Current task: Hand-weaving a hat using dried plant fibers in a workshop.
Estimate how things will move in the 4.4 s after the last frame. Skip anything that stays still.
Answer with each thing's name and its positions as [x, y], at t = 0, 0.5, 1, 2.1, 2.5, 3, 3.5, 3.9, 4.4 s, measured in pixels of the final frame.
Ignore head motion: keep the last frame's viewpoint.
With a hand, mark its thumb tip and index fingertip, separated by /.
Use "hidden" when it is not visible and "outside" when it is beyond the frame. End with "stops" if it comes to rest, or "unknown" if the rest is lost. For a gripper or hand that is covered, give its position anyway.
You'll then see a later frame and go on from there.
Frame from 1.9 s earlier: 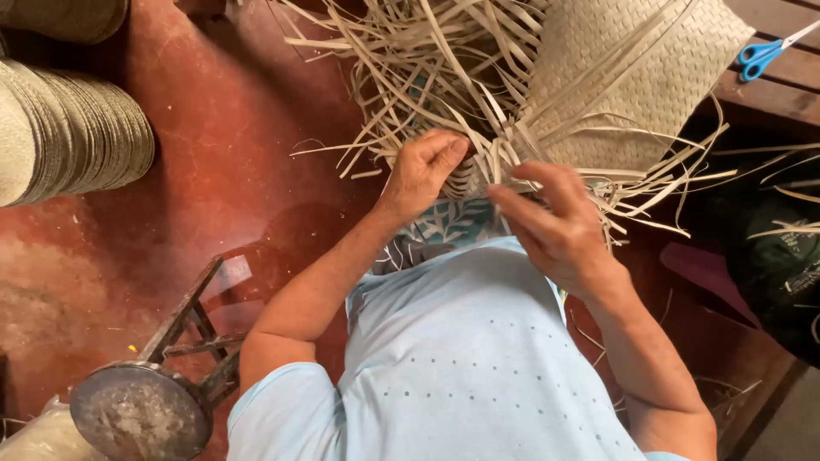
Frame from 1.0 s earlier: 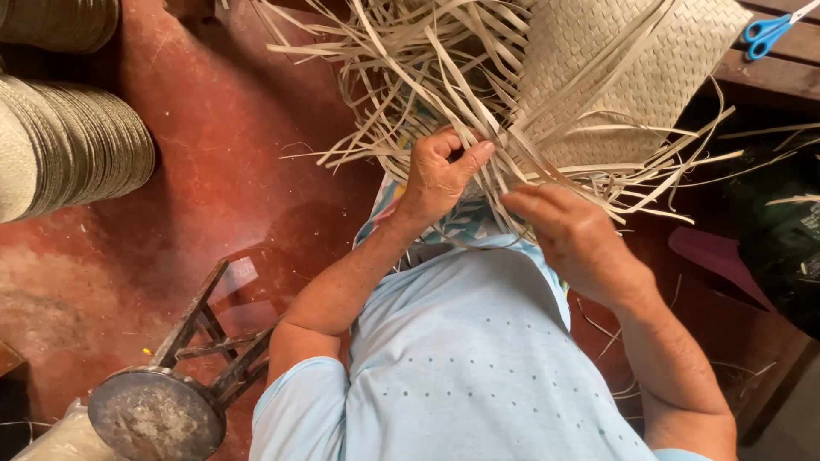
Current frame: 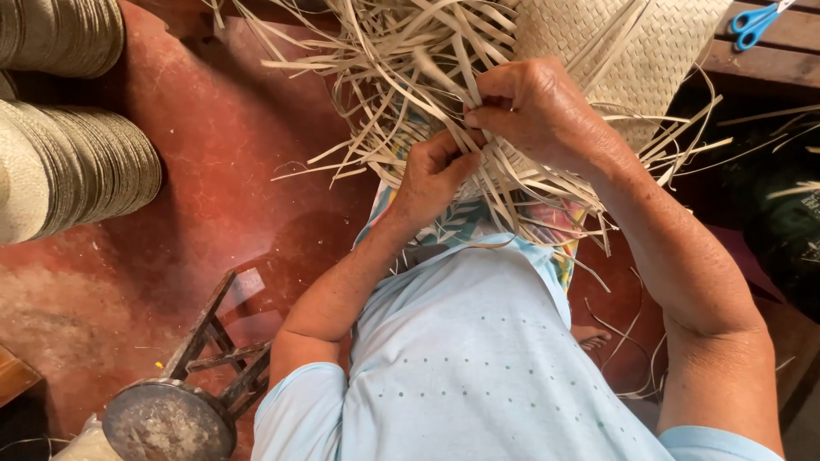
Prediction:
left hand: [479, 155]/[484, 152] [486, 148]/[485, 144] [494, 145]/[491, 145] [468, 108]/[457, 164] [502, 143]/[497, 138] [510, 143]/[497, 148] [499, 147]/[479, 128] [501, 146]/[483, 119] [507, 149]/[492, 126]
right hand: [473, 116]/[510, 122] [507, 134]/[513, 132] [533, 153]/[524, 147] [524, 158]/[526, 152] [523, 160]/[526, 153] [520, 163]/[523, 157] stops

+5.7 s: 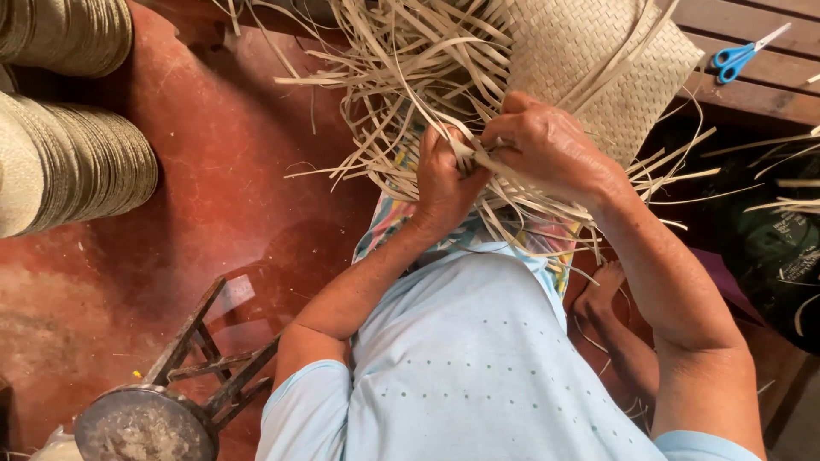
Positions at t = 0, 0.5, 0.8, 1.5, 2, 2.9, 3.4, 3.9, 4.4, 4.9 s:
partly woven straw hat: [530, 74] [531, 78] [535, 86] [528, 92] [531, 96] [529, 97] [528, 87] [532, 93] [531, 88] [527, 83]
left hand: [500, 161]/[469, 156] [495, 149]/[482, 165] [491, 147]/[461, 173] [452, 251]/[441, 260] [457, 166]/[447, 173] [463, 185]/[466, 186] [457, 182]/[460, 180] [466, 173]/[462, 173] [460, 174]/[460, 183] [462, 171]/[460, 175]
right hand: [496, 152]/[483, 147] [497, 156]/[500, 162] [391, 274]/[391, 277] [485, 191]/[503, 180] [494, 197]/[509, 194] [469, 191]/[484, 177] [455, 144]/[457, 149] [504, 176]/[513, 183] [649, 81]/[631, 100] [455, 152]/[453, 155]

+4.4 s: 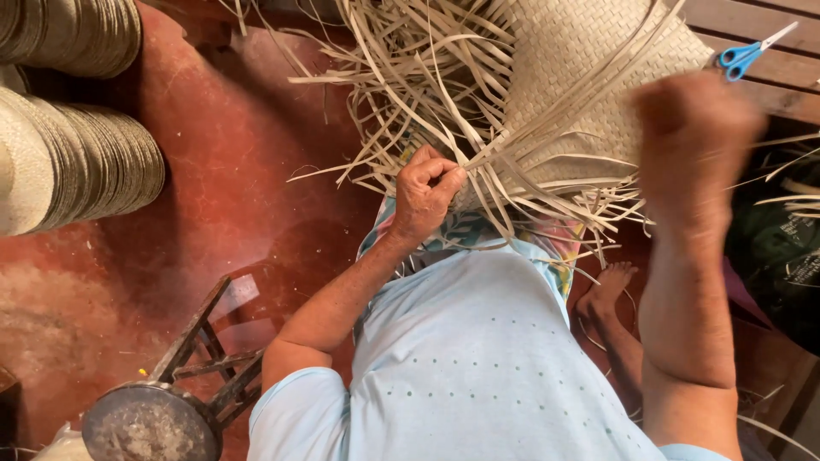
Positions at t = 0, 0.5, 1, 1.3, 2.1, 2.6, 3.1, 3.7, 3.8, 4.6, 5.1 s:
left hand: [462, 171]/[461, 181] [464, 168]/[461, 172] [467, 167]/[468, 171] [464, 166]/[466, 170] [471, 170]/[468, 180] [478, 172]/[475, 178] [471, 166]/[472, 169] [469, 160]/[468, 164] [468, 157]/[467, 162] [470, 158]/[459, 172] [484, 156]/[462, 176]
right hand: [652, 78]/[633, 96] [456, 149]/[454, 152] [466, 193]/[468, 187] [483, 199]/[481, 195] [489, 195]/[506, 201] [486, 202]/[489, 199] [497, 182]/[477, 180] [481, 151]/[487, 160] [477, 154]/[481, 149] [484, 186]/[480, 193] [503, 165]/[499, 166]

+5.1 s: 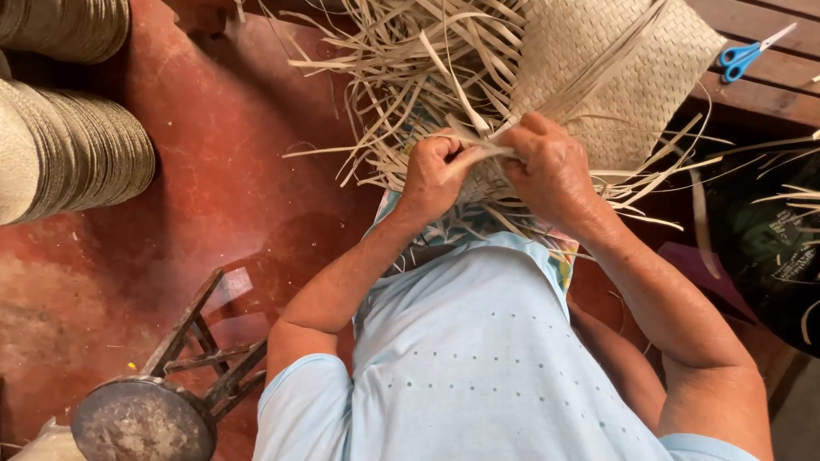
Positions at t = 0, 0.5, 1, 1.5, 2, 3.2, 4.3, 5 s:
partly woven straw hat: [538, 79] [538, 83] [540, 81] [542, 60] [542, 81] stops
left hand: [490, 149]/[468, 170] [492, 151]/[479, 171] [485, 145]/[478, 164] [486, 156]/[472, 174] [486, 147]/[478, 155] [490, 147]/[473, 167] [491, 149]/[473, 171] [498, 146]/[490, 159]
right hand: [509, 158]/[505, 160] [504, 175]/[518, 174] [512, 158]/[492, 153] [533, 133]/[523, 82] [518, 190]/[516, 193] [502, 182]/[516, 187] [514, 160]/[542, 164] [534, 169]/[537, 169]

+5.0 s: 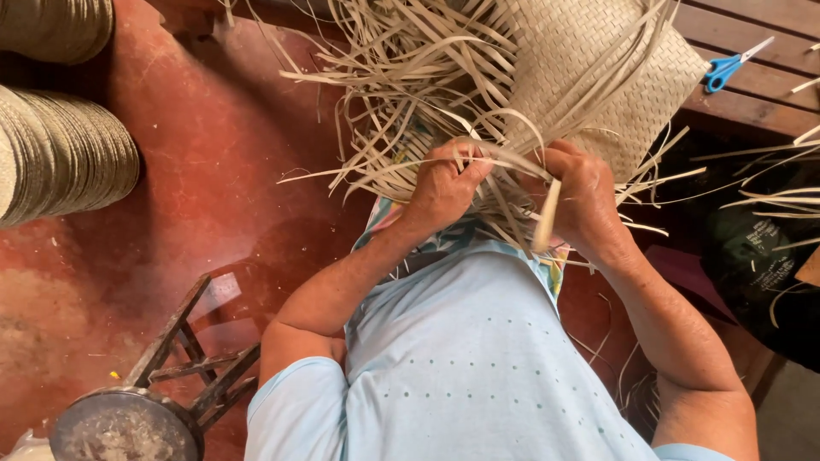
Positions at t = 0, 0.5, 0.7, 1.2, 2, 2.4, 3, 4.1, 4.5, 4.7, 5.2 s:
left hand: [490, 159]/[483, 171] [501, 165]/[485, 167] [496, 161]/[482, 169] [495, 154]/[483, 165] [492, 161]/[483, 178] [499, 155]/[483, 164] [497, 159]/[477, 175] [501, 153]/[498, 154] [496, 145]/[483, 174] [500, 150]/[471, 177] [501, 147]/[485, 158]
right hand: [525, 181]/[528, 182] [505, 182]/[507, 181] [512, 196]/[520, 182] [516, 194]/[514, 198] [521, 142]/[506, 124] [518, 164]/[516, 157] [516, 174]/[513, 167] [508, 159]/[513, 165] [504, 171]/[514, 169] [504, 183]/[515, 173] [551, 316]/[551, 299]

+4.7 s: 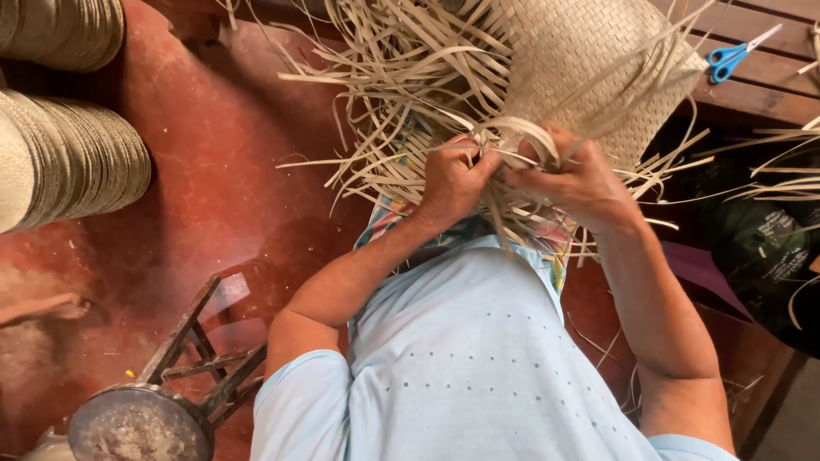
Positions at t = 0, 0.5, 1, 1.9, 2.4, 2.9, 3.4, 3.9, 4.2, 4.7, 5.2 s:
partly woven straw hat: [528, 79] [529, 79] [532, 91] [527, 84] [545, 66] [542, 52] [553, 59] [549, 57] [550, 54] [552, 65] [543, 70]
left hand: [499, 151]/[470, 178] [501, 147]/[485, 158] [461, 99]/[461, 114] [487, 156]/[464, 179] [508, 158]/[496, 160] [496, 154]/[469, 172] [505, 166]/[474, 177] [500, 165]/[479, 165] [495, 153]/[475, 158] [490, 134]/[471, 145] [451, 107]/[465, 125]
right hand: [503, 183]/[514, 174] [547, 316]/[548, 299] [502, 209]/[521, 219] [665, 90]/[664, 95] [713, 76]/[680, 105] [725, 85]/[679, 111] [509, 162]/[508, 159] [492, 158]/[501, 170] [501, 141]/[490, 138] [391, 250]/[372, 235] [487, 156]/[500, 168]

